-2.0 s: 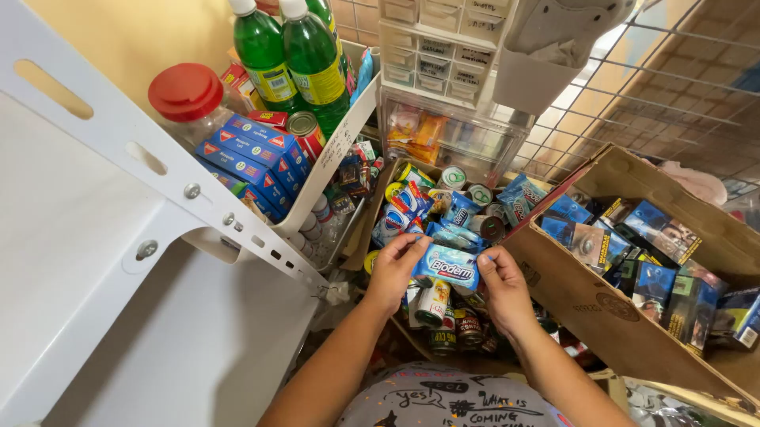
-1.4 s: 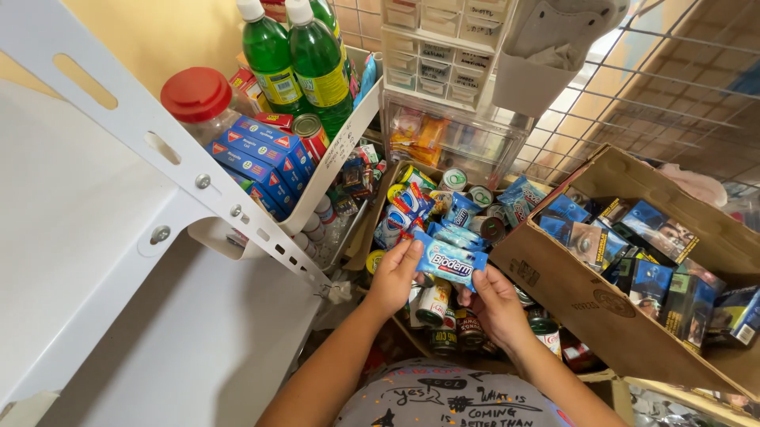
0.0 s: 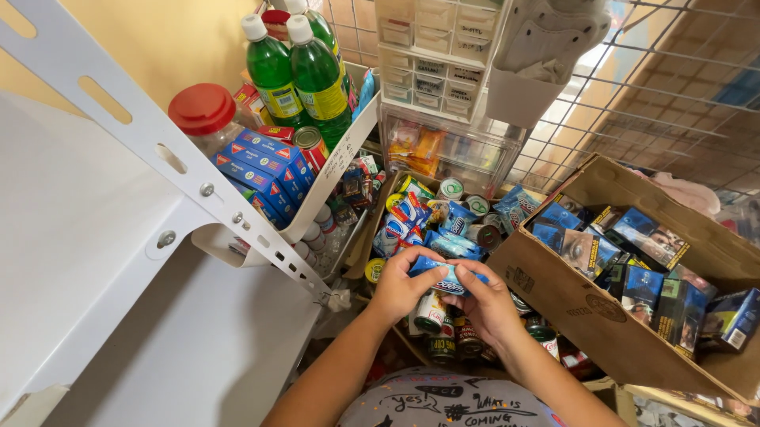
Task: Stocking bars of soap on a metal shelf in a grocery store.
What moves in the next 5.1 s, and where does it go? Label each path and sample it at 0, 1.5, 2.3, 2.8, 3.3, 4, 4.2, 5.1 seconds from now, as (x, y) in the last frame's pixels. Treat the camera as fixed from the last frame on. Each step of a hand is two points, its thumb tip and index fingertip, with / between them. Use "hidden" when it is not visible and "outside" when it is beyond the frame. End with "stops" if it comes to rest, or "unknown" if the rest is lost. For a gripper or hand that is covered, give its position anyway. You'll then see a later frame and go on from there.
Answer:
blue Bioderm soap packet: (442, 275) (382, 262) outside outside outside outside outside outside
left hand: (443, 270)/(441, 264) (350, 239)/(350, 246) outside outside outside outside outside outside
right hand: (465, 268)/(454, 265) (424, 263)/(408, 246) outside outside outside outside outside outside

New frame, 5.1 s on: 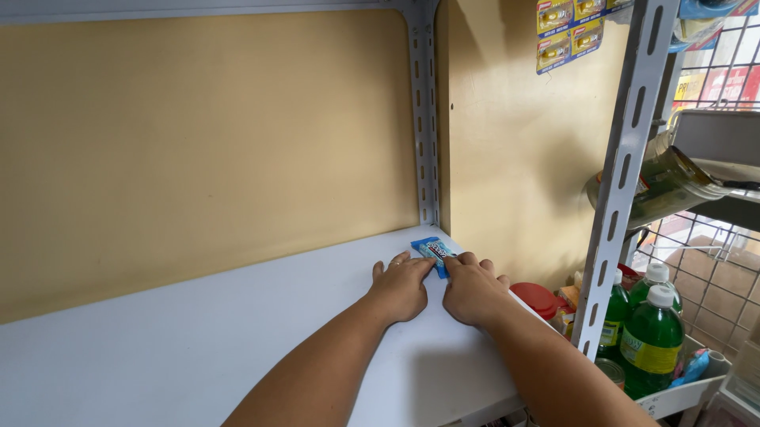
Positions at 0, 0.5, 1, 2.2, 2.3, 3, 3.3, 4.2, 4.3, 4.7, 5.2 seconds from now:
left hand: (413, 287)/(431, 260) (414, 288)/(431, 261) (412, 291)/(421, 252) outside/(691, 415) outside outside outside outside outside outside outside
right hand: (457, 287)/(447, 261) (455, 288)/(445, 265) (465, 268)/(460, 249) outside/(740, 400) outside outside outside outside outside outside outside

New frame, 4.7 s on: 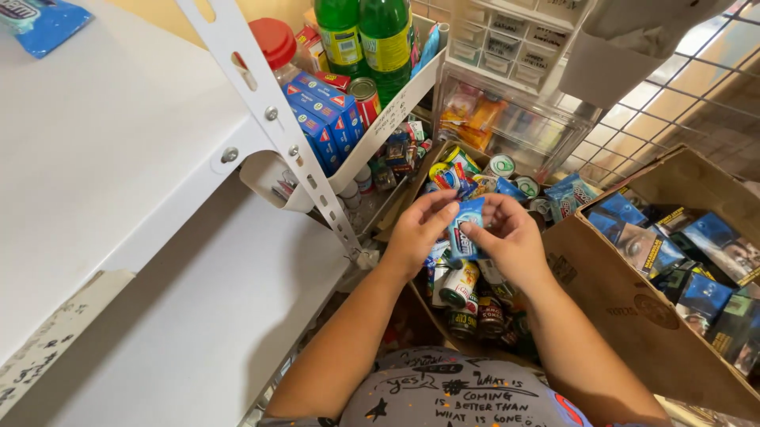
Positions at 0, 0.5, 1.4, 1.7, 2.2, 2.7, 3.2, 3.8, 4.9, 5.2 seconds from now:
blue Bioderm soap packet: (465, 229) (452, 245) (405, 234) (410, 242) (426, 231) (446, 238) (450, 245) (442, 246) (403, 256) (340, 296)
left hand: (452, 208)/(456, 195) (437, 220)/(442, 219) (377, 218)/(381, 210) (367, 213)/(379, 213) (380, 212)/(390, 211) (413, 225)/(416, 221) (428, 232)/(428, 226) (402, 220)/(423, 223) (355, 227)/(361, 255) (273, 266)/(291, 301)
right hand: (468, 224)/(477, 203) (471, 218)/(466, 222) (444, 242)/(436, 246) (450, 240)/(446, 248) (453, 246)/(445, 256) (471, 231)/(461, 227) (471, 234)/(465, 225) (485, 229)/(462, 233) (451, 235)/(444, 249) (386, 269)/(365, 236)

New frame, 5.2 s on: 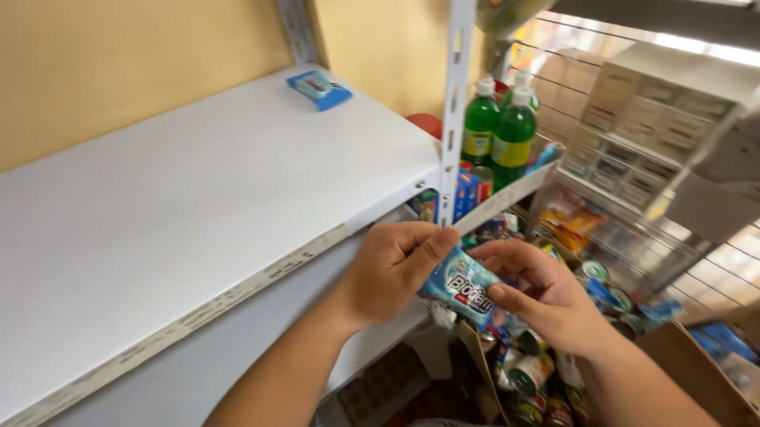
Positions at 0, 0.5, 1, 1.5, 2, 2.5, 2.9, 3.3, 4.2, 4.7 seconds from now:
blue Bioderm soap packet: (463, 286) (318, 88) (298, 71) (303, 85) stops
left hand: (450, 235)/(436, 272) (223, 31)/(208, 36) (287, 110)/(265, 80) (298, 130)/(286, 96) (298, 129)/(290, 93) (296, 128)/(289, 92) (296, 126)/(286, 92) (297, 126)/(287, 94) (274, 132)/(283, 105) (286, 121)/(285, 96)
right hand: (494, 284)/(481, 258) (344, 87)/(343, 79) (304, 57)/(314, 58) (308, 74)/(315, 74) (322, 91)/(324, 81) (324, 86)/(321, 81) (328, 93)/(317, 79) (335, 90)/(327, 76) (293, 124)/(316, 80) (300, 115)/(315, 85)

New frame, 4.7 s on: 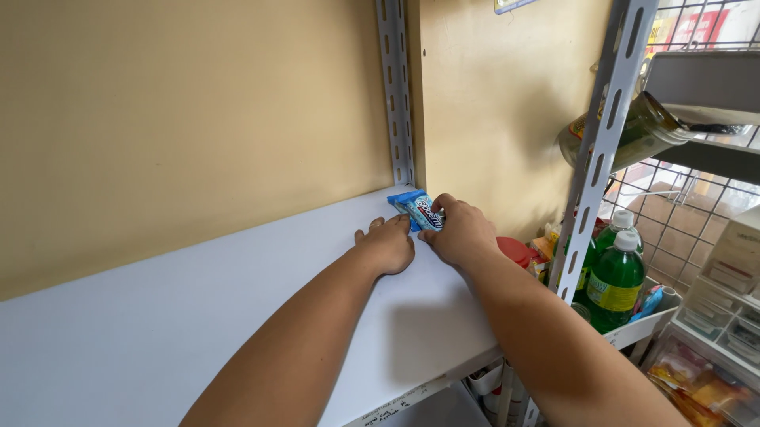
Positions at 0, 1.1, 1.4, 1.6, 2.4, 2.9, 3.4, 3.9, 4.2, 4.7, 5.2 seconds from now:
blue Bioderm soap packet: (425, 213) (426, 215) (441, 220) stops
left hand: (406, 240)/(405, 216) (413, 239)/(406, 218) (416, 238)/(405, 223) (419, 241)/(396, 214) (627, 410)/(592, 317) outside outside outside outside outside outside
right hand: (422, 238)/(437, 212) (427, 221)/(446, 199) (476, 175)/(471, 196) (478, 173)/(473, 189) (718, 384)/(712, 347) outside outside outside outside outside outside

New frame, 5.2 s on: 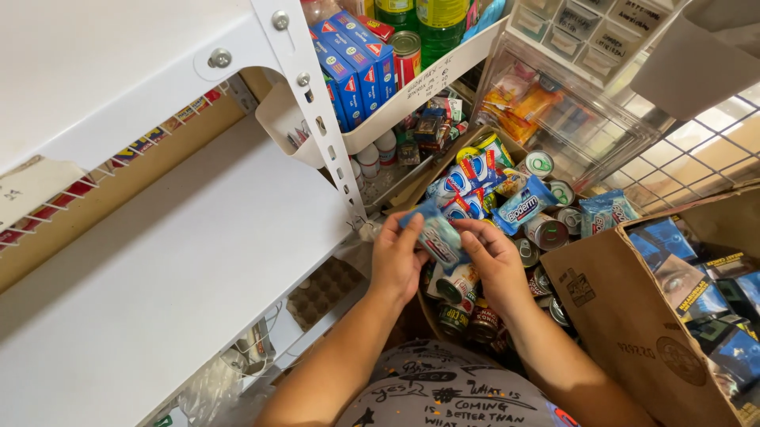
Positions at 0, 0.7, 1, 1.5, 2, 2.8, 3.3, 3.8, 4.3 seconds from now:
blue Bioderm soap packet: (436, 236) (444, 235) (448, 236) (461, 239) (469, 243) (454, 228) (449, 224) (363, 172) outside
left hand: (421, 219)/(422, 216) (410, 209)/(413, 210) (413, 212)/(414, 213) (445, 229)/(443, 218) (445, 229)/(446, 224) (418, 213)/(426, 207) (385, 198)/(417, 195) (369, 192)/(360, 155) outside
right hand: (465, 234)/(458, 222) (484, 231)/(485, 229) (490, 228)/(491, 227) (491, 230)/(484, 218) (502, 227)/(494, 222) (489, 238)/(483, 252) (476, 235)/(476, 223) (402, 208)/(406, 178) (181, 88)/(140, 2)

